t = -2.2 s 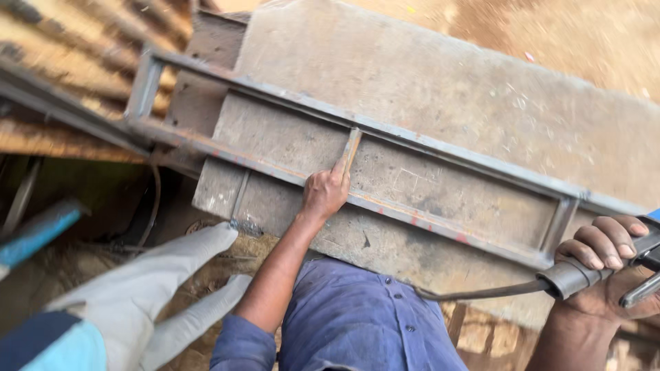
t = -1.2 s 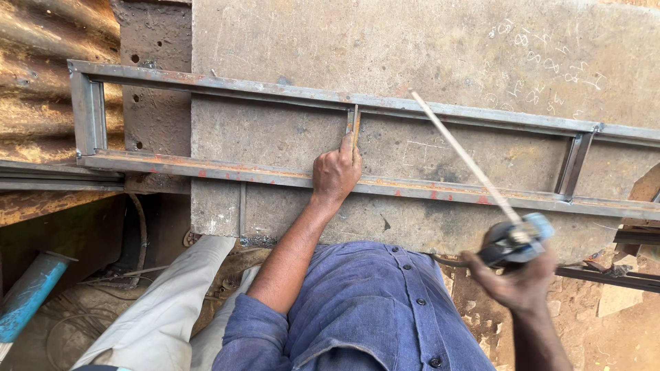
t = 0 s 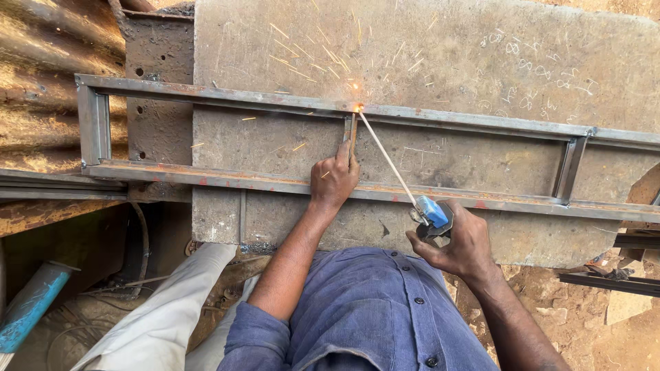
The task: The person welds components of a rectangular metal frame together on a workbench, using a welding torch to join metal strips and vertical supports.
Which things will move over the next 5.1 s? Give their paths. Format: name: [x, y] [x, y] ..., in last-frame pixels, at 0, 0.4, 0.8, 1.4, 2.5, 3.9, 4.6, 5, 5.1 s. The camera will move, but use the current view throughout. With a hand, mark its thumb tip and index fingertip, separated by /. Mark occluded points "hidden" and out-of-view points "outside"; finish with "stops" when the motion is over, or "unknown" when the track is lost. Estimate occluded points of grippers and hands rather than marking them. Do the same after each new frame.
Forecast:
blue and black welding electrode holder with rod: [432, 218] [428, 219] [429, 219] [426, 218] [428, 215] [444, 209] [483, 210] [482, 219] [483, 221]
left hand: [351, 157]/[346, 141] [352, 160]/[345, 151] [353, 158]/[344, 153] [350, 158]/[345, 142] [347, 158]/[344, 144] [349, 155]/[344, 151] [337, 167]/[331, 171] [345, 189]/[337, 193] [345, 188]/[337, 193]
right hand: [410, 235]/[432, 205] [408, 237]/[430, 208] [408, 236]/[430, 203] [406, 236]/[429, 206] [408, 233]/[430, 203] [416, 228]/[441, 195] [446, 225]/[467, 206] [444, 238]/[466, 221] [444, 239]/[465, 224]

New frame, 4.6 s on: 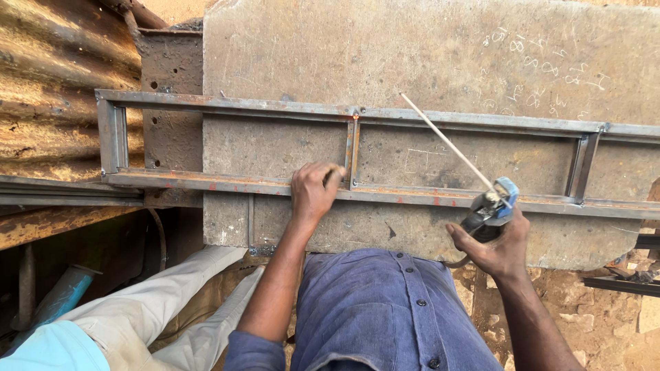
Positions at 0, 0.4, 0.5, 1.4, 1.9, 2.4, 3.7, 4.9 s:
blue and black welding electrode holder with rod: [490, 210] [488, 220] [490, 221] [477, 230] [498, 221] [465, 223] [445, 222] [436, 207]
left hand: [344, 169]/[338, 173] [352, 190]/[344, 194] [352, 190]/[344, 195] [339, 168]/[327, 171] [344, 158]/[329, 153] [341, 156]/[326, 150] [333, 143]/[309, 120] [322, 138]/[299, 131]
right hand: [451, 225]/[474, 206] [450, 238]/[472, 222] [449, 240]/[471, 224] [448, 254]/[476, 217] [482, 251]/[489, 223] [449, 260]/[456, 213] [426, 253]/[436, 209] [417, 218]/[427, 194]

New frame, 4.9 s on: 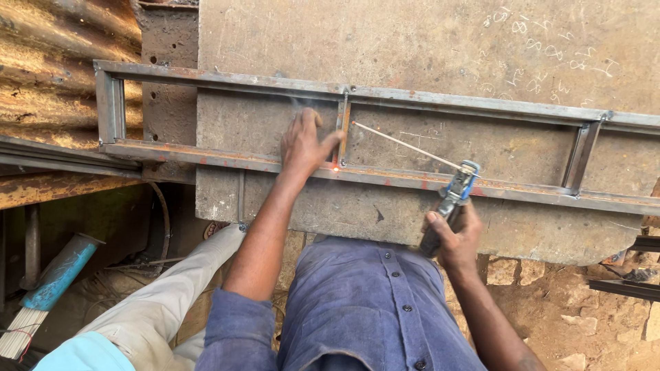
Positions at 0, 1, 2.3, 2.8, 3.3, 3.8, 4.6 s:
blue and black welding electrode holder with rod: [452, 204] [442, 203] [427, 198] [421, 193] [424, 192] [427, 192] [434, 185]
left hand: [337, 131]/[315, 124] [311, 123]/[301, 128] [308, 122]/[298, 126] [309, 124]/[299, 129] [311, 123]/[297, 124] [312, 122]/[295, 122] [313, 122]/[301, 126]
right hand: [430, 214]/[443, 191] [424, 212]/[432, 193] [420, 191]/[423, 178] [421, 187]/[415, 175] [423, 188]/[417, 174] [428, 187]/[420, 174] [434, 178]/[426, 167]

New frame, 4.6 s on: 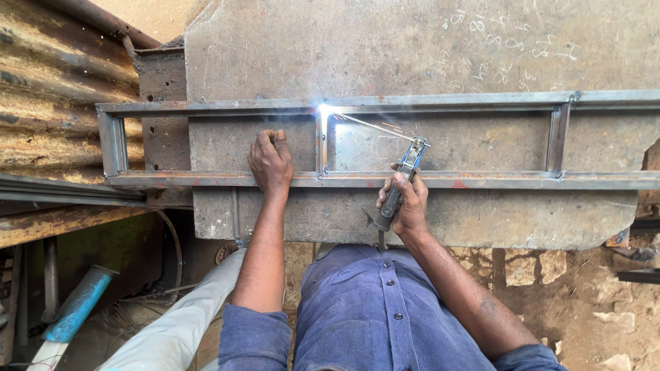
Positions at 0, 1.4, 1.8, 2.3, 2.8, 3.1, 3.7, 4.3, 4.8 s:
blue and black welding electrode holder with rod: [401, 181] [441, 149] [442, 146] [442, 147] [466, 152] [405, 91] [160, 76] [198, 93] [205, 90]
left hand: [282, 132]/[274, 138] [282, 133]/[269, 127] [285, 132]/[271, 125] [286, 130]/[274, 123] [255, 129]/[262, 128] [261, 134]/[257, 140] [278, 115]/[255, 105] [274, 115]/[244, 105] [272, 116]/[245, 109]
right hand: [398, 174]/[393, 165] [434, 166]/[429, 149] [438, 154]/[425, 142] [438, 145]/[423, 139] [477, 141]/[450, 139] [441, 62]/[392, 87] [171, 110]/[162, 75] [211, 125]/[204, 91] [218, 121]/[215, 89]

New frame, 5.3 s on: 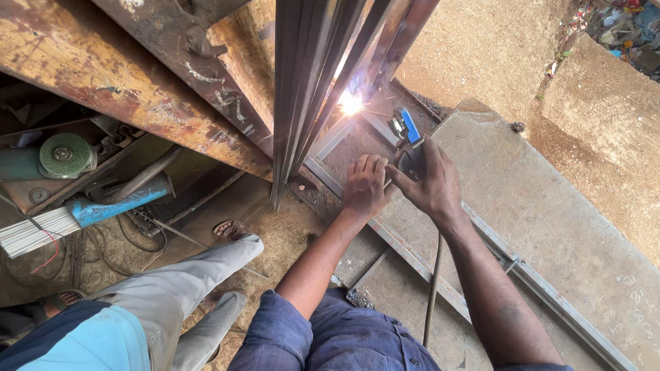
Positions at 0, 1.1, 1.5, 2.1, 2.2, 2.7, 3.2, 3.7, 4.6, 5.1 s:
blue and black welding electrode holder with rod: [409, 140] [410, 140] [410, 140] [408, 139] [408, 137] [373, 165] [366, 164] [364, 164] [359, 159] [357, 156]
left hand: [394, 187]/[382, 158] [396, 182]/[382, 158] [395, 184]/[381, 158] [392, 181]/[381, 160] [391, 182]/[380, 159] [383, 173]/[377, 157] [387, 173]/[381, 151] [385, 169]/[380, 151] [385, 172]/[378, 155] [384, 174]/[377, 154]
right hand: [389, 169]/[410, 142] [391, 170]/[416, 136] [391, 169]/[415, 140] [386, 166]/[404, 148] [386, 167]/[407, 147] [369, 199]/[384, 151] [360, 200]/[381, 147] [356, 199]/[374, 147] [354, 193]/[371, 145] [352, 191]/[373, 144]

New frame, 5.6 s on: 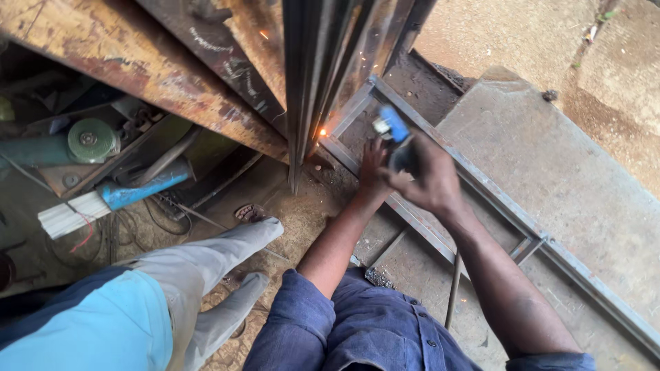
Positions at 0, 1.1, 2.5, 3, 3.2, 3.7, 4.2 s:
blue and black welding electrode holder with rod: [396, 137] outside outside outside outside outside outside
long rectangular steel frame with crosspieces: [514, 260] outside outside outside [631, 355] [603, 331] [589, 318]
left hand: [409, 160]/[400, 138] [501, 356]/[525, 328] [582, 312]/[572, 298] [572, 286]/[577, 262] [562, 285]/[562, 261] [547, 280]/[543, 261] [570, 311]/[572, 293]
right hand: [389, 171]/[408, 143] outside outside outside outside outside outside

